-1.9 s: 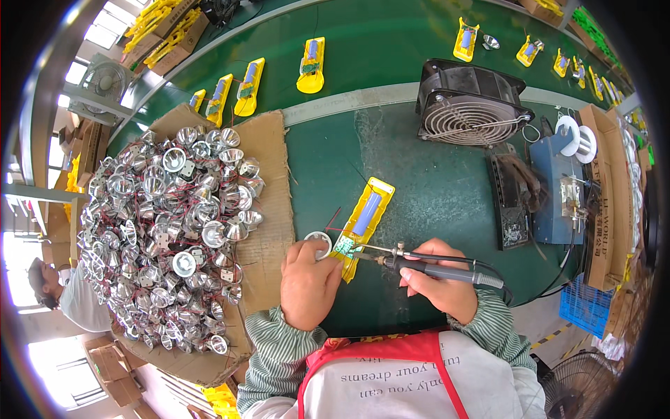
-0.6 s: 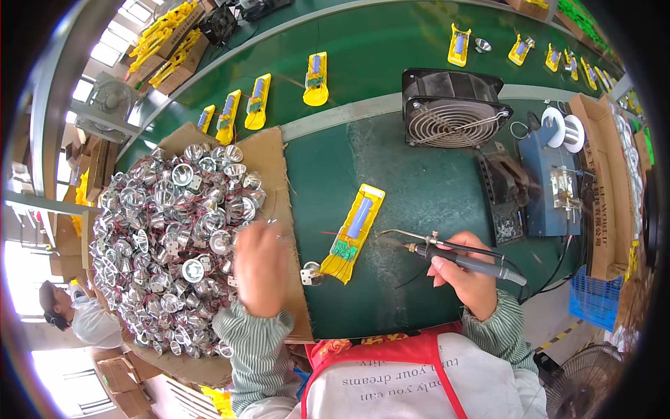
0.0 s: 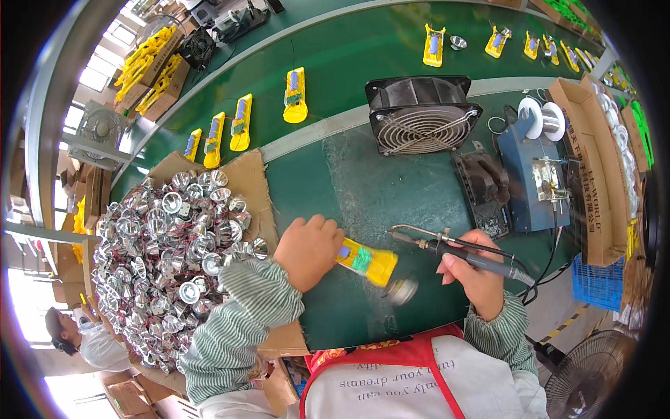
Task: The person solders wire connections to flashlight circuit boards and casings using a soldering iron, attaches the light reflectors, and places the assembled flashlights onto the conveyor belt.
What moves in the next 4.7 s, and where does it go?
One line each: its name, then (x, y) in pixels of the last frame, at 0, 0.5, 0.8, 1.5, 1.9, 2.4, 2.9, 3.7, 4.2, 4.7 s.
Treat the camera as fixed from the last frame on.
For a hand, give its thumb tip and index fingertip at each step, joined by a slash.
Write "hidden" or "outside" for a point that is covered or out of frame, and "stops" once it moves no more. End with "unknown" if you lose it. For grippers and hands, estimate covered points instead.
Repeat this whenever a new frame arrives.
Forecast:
soldering iron with solder feeder: (469, 257) (468, 266) (451, 271) (437, 267) (446, 264) (454, 270) (456, 270) (457, 244) (459, 249) (456, 259)
yellow flashlight casing with battery: (351, 255) (347, 253) (345, 252) (344, 250) (343, 251) (344, 254) (344, 256) (384, 40) (398, 50) (398, 50)
yellow flashlight casing with battery: (295, 95) (295, 95) (295, 95) (295, 95) (295, 95) (295, 95) (295, 95) (295, 95) (323, 81) (336, 230)
silver light reflector: (401, 291) (401, 223) (401, 223) (401, 223) (401, 223) (401, 223) (401, 223) (396, 37) (405, 28) (405, 28)
left hand: (331, 256)/(341, 238) (348, 278)/(347, 269) (348, 264)/(346, 257) (348, 265)/(347, 259) (348, 264)/(347, 259) (348, 263)/(346, 259) (327, 274)/(320, 248) (380, 79)/(360, 67) (335, 108)/(319, 74) (343, 280)/(334, 243)
right hand: (448, 258)/(453, 249) (443, 270)/(450, 256) (426, 274)/(430, 264) (411, 271)/(416, 263) (421, 269)/(426, 260) (430, 273)/(435, 263) (433, 271)/(437, 263) (435, 249)/(440, 243) (436, 250)/(442, 244) (439, 262)/(446, 253)

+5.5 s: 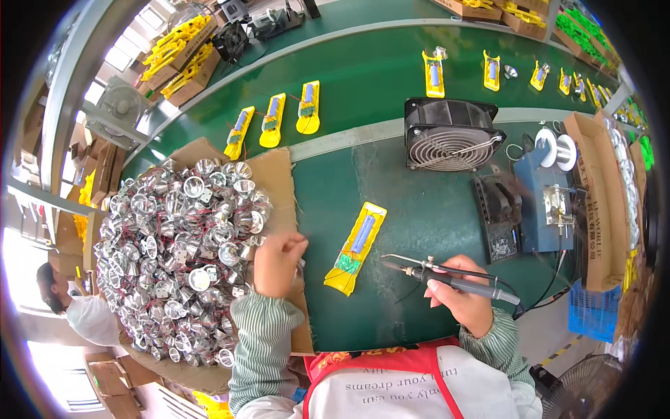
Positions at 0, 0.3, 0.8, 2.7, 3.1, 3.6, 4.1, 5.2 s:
soldering iron with solder feeder: (455, 281) (438, 285) (424, 281) (423, 279) (442, 277) (464, 265) (465, 254) (455, 280)
yellow flashlight casing with battery: (356, 247) (356, 247) (358, 246) (356, 242) (357, 242) (384, 112) (434, 72) (434, 72)
yellow flashlight casing with battery: (308, 107) (308, 107) (308, 107) (308, 107) (308, 107) (308, 107) (341, 87) (349, 242)
silver light reflector: (298, 268) (319, 280) (320, 283) (319, 276) (350, 223) (390, 151) (422, 91) (422, 91)
left hand: (301, 244)/(297, 241) (333, 276)/(333, 274) (335, 279)/(332, 279) (335, 274)/(331, 277) (343, 288)/(335, 273) (364, 150)/(354, 133) (348, 119)/(340, 92) (243, 209)/(243, 204)
right hand: (433, 284)/(437, 276) (414, 289)/(419, 280) (397, 285)/(402, 278) (396, 281)/(401, 275) (417, 279)/(424, 271) (441, 264)/(445, 259) (446, 254)/(449, 250) (436, 281)/(442, 272)

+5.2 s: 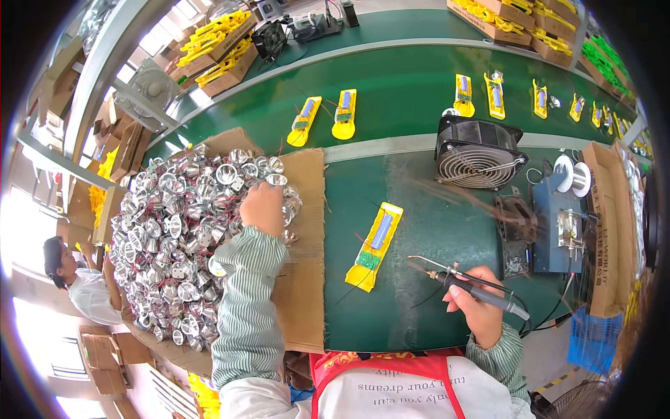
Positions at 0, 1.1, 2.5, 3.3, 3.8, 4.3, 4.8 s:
soldering iron with solder feeder: (471, 290) (460, 287) (445, 280) (443, 282) (443, 283) (463, 282) (477, 280)
yellow flashlight casing with battery: (375, 246) (375, 246) (377, 243) (378, 242) (378, 242) (379, 240) (388, 175)
silver light reflector: (274, 182) (334, 281) (345, 271) (347, 272) (349, 272) (387, 216) (423, 160)
left hand: (274, 202)/(274, 197) (325, 266)/(319, 253) (356, 274)/(352, 273) (360, 273)/(356, 272) (361, 272)/(358, 272) (364, 282)/(356, 272) (366, 217)/(359, 194)
right hand: (454, 289)/(460, 282) (438, 287)/(443, 278) (419, 280)/(424, 274) (417, 284)/(422, 278) (417, 283)/(422, 279) (442, 281)/(447, 276) (457, 278)/(460, 274)

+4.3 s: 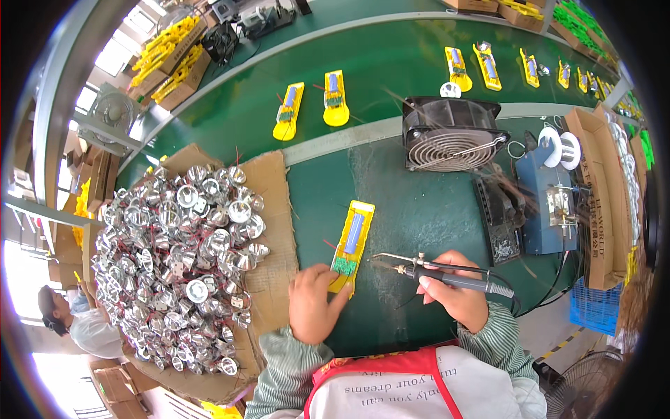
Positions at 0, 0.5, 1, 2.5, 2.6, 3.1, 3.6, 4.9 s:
soldering iron with solder feeder: (448, 279) (464, 273) (473, 262) (460, 277) (458, 277) (422, 280) (418, 280) (416, 274)
yellow flashlight casing with battery: (351, 246) (353, 173) (440, 75) stops
yellow flashlight casing with battery: (335, 97) (335, 97) (341, 89) (347, 245) (347, 245) (347, 245) (348, 244) hidden
silver light reflector: (356, 214) (391, 146) (417, 93) stops
silver light reflector: hidden hidden hidden (256, 229) (267, 261) (315, 284) (314, 283) hidden
left hand: (344, 287)/(333, 279) (335, 219)/(324, 196) (375, 96)/(366, 67) (254, 212)/(251, 209) (271, 236)/(266, 231) (329, 278)/(328, 276) (332, 276)/(329, 277) unknown
right hand: (424, 281)/(429, 274) (442, 274)/(444, 268) (453, 260)/(458, 257) (438, 279)/(442, 270) (437, 279)/(442, 269) (398, 286)/(403, 278) (392, 285)/(397, 278) (388, 279)/(394, 270)

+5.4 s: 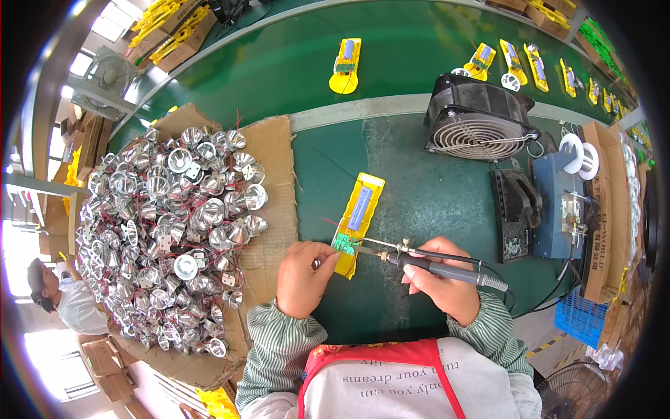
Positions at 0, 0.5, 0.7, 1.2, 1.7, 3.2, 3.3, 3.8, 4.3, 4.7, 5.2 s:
soldering iron with solder feeder: (438, 268) (428, 268) (429, 268) (449, 268) (493, 266) (468, 300) (459, 300) (449, 294) (456, 294) (457, 297) (458, 299)
yellow flashlight casing with battery: (356, 223) (357, 223) (357, 223) (356, 224) (355, 228) (356, 267) stops
silver light reflector: (316, 264) (319, 264) (319, 264) (316, 264) (416, 277) stops
left hand: (334, 258)/(331, 258) (335, 258)/(332, 259) (335, 258)/(332, 259) (334, 257)/(332, 257) (335, 232)/(372, 223) (352, 272)/(351, 267) (354, 275)/(352, 269) (355, 275)/(353, 271) (355, 275)/(353, 270) (353, 276)/(353, 270) (296, 296)/(290, 290)
right hand: (409, 270)/(413, 262) (400, 271)/(404, 263) (400, 271)/(405, 264) (419, 267)/(424, 256) (473, 263)/(479, 254) (440, 300)/(444, 290) (433, 302)/(439, 294) (422, 297)/(426, 287) (429, 296)/(436, 289) (431, 299)/(436, 291) (431, 301)/(435, 293)

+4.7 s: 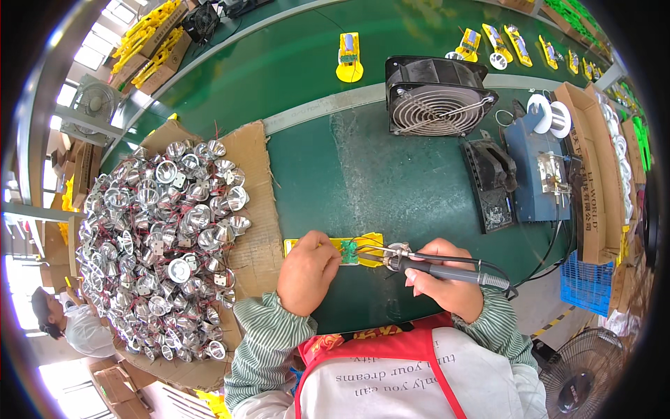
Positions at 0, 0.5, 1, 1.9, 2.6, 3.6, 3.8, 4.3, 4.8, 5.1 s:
soldering iron with solder feeder: (439, 269) (440, 271) (443, 271) (437, 270) (434, 271) (480, 244) (478, 242) (487, 236) (482, 221) (484, 221)
yellow flashlight casing with battery: (335, 250) (336, 251) (336, 251) (335, 250) (337, 251) (334, 242) (336, 242) (277, 135) (330, 44) (334, 46)
yellow flashlight casing with battery: (349, 58) (349, 58) (349, 58) (349, 58) (349, 58) (349, 58) (349, 58) (349, 58) (349, 58) (435, 30)
silver light reflector: (398, 256) (398, 256) (398, 256) (398, 256) (398, 256) (398, 256) (398, 256) (331, 109) (356, 17) (357, 18)
left hand: (336, 263)/(335, 257) (285, 289)/(278, 283) (277, 286)/(274, 279) (334, 265)/(334, 260) (334, 266)/(335, 263) (310, 255)/(310, 247) (299, 252)/(302, 235) (270, 164)/(253, 152) (349, 52)/(348, 29) (384, 74)/(379, 56)
right hand: (412, 274)/(417, 266) (413, 276)/(416, 267) (417, 275)/(421, 267) (412, 277)/(414, 267) (409, 280)/(412, 270) (457, 244)/(456, 233) (456, 244)/(453, 235) (462, 237)/(462, 231) (461, 218)/(461, 210) (464, 216)/(463, 209)

